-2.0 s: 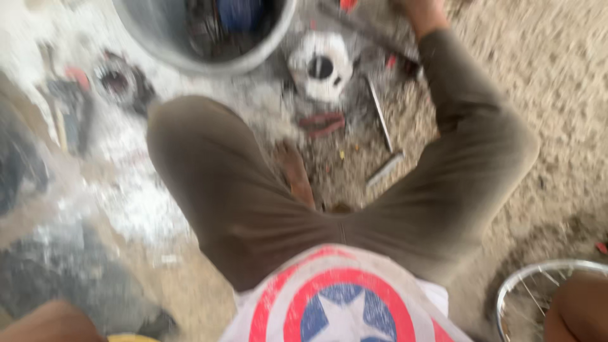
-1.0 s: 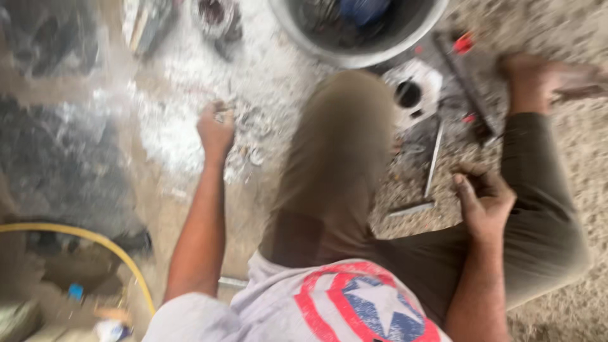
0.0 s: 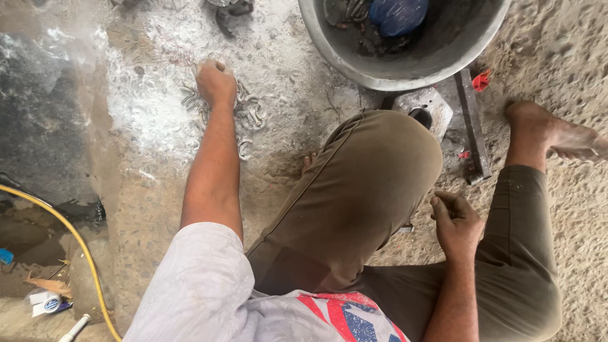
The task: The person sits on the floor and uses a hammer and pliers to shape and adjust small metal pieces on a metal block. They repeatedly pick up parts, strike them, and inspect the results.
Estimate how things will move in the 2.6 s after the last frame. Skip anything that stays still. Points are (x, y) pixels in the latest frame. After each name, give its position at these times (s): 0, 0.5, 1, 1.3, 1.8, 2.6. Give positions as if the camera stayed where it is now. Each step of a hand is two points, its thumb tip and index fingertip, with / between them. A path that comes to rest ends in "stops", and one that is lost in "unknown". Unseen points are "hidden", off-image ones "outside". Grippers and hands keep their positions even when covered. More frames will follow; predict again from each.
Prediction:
left hand: (229, 64)/(222, 63) (209, 68)/(211, 62) (227, 70)/(226, 61) (257, 64)/(259, 51) (334, 82)/(337, 70) (452, 127)/(444, 122)
right hand: (436, 199)/(439, 196) (432, 196)/(436, 192) (435, 198)/(438, 194) (439, 200)/(442, 195) (448, 207)/(452, 199) (449, 140)/(446, 147)

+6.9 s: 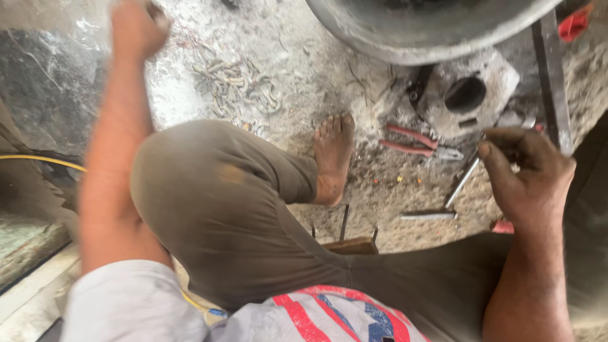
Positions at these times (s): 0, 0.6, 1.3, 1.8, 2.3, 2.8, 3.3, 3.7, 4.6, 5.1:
right hand: (485, 144)/(492, 140) (467, 135)/(474, 126) (463, 133)/(472, 122) (463, 140)/(471, 130) (464, 139)/(471, 128) (468, 139)/(475, 125) (470, 142)/(478, 132) (463, 142)/(470, 131) (459, 144)/(465, 134) (458, 142)/(463, 132)

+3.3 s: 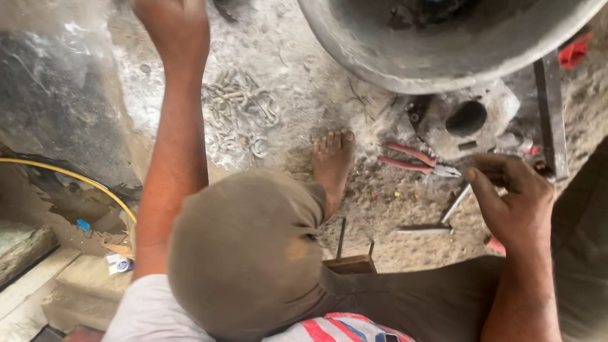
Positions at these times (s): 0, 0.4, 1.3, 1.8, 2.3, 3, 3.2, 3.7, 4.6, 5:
bunch of small curved metal pieces: hidden hidden hidden hidden hidden (241, 93) (260, 82) (464, 222) (453, 155) (435, 149)
right hand: (473, 169)/(481, 159) (465, 167)/(472, 157) (461, 169)/(467, 158) (460, 167)/(465, 156) (463, 174)/(472, 168) (458, 163)/(466, 153) (457, 160)/(465, 152) (507, 225)/(521, 213) (463, 163)/(475, 154) (461, 162)/(470, 153)

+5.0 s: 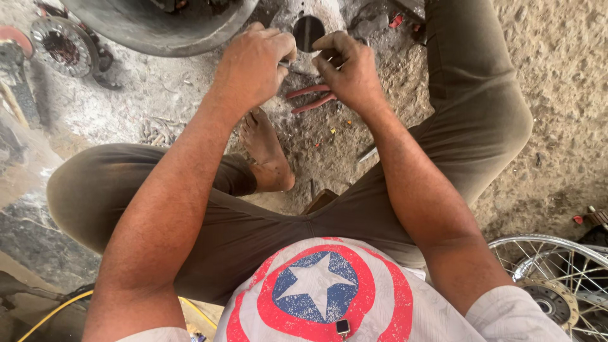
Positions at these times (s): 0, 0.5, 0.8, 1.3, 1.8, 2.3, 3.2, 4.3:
red-handled pliers: (315, 97) (315, 97) (315, 97) (312, 95) (304, 94) (305, 81) (318, 53) (314, 50)
bunch of small curved metal pieces: (285, 63) (280, 47) (280, 42) (265, 22) outside outside (267, 19) (265, 15)
left hand: (285, 67)/(285, 59) (288, 51)/(286, 43) (291, 51)/(296, 41) (281, 28)/(281, 16) (266, 8)/outside outside (266, 12)/outside (272, 17)/outside
right hand: (320, 61)/(320, 50) (321, 87)/(323, 78) (327, 87)/(329, 70) (331, 82)/(334, 73) (314, 112)/(326, 105) (326, 102)/(323, 101) (309, 90)/(315, 91) (315, 85)/(326, 70)

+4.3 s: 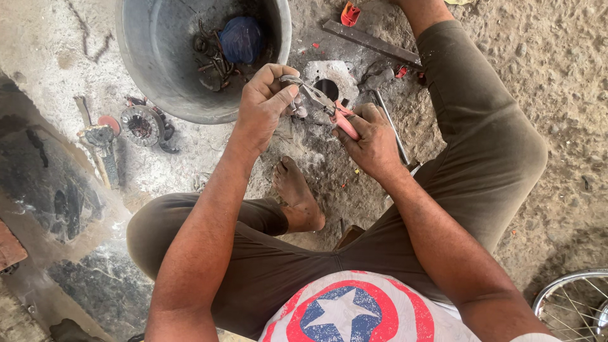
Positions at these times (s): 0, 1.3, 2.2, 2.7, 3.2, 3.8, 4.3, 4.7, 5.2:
red-handled pliers: (331, 107) (342, 136) (331, 105) (339, 114) (330, 107) (341, 104) stops
bunch of small curved metal pieces: (290, 87) (273, 82) (290, 95) (283, 102) (287, 93) (289, 91) (291, 93) (295, 86) (282, 87)
left hand: (295, 88)/(297, 75) (282, 88)/(280, 70) (298, 104)/(298, 82) (300, 101)/(292, 78) (294, 100)/(291, 83) (294, 100)/(291, 84) (296, 98)/(298, 86) (295, 91)/(300, 81) (284, 80)/(288, 70)
right hand: (335, 134)/(344, 121) (339, 146)/(346, 130) (337, 124)/(351, 124) (351, 131)/(338, 118) (342, 126)/(352, 118) (344, 122)/(356, 122) (342, 123)/(351, 121) stops

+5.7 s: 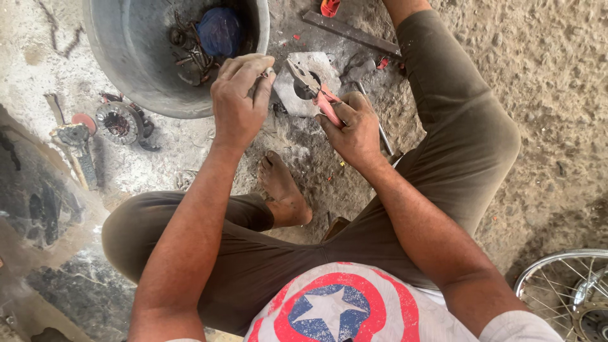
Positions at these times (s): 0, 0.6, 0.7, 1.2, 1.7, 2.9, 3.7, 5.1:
red-handled pliers: (316, 90) (308, 101) (306, 101) (303, 104) (305, 104) (312, 103) (309, 105) (303, 110)
left hand: (267, 72)/(268, 62) (270, 86)/(270, 78) (270, 87)/(271, 79) (271, 85)/(271, 78) (271, 85)/(269, 77) (274, 84)/(269, 79) (263, 70)/(258, 65) (264, 69)/(257, 64)
right hand: (320, 120)/(332, 116) (317, 118)/(330, 115) (319, 120)/(329, 115) (315, 121)/(328, 118) (314, 124)/(324, 120) (315, 119)/(326, 113) (315, 131)/(321, 117) (308, 138)/(322, 133)

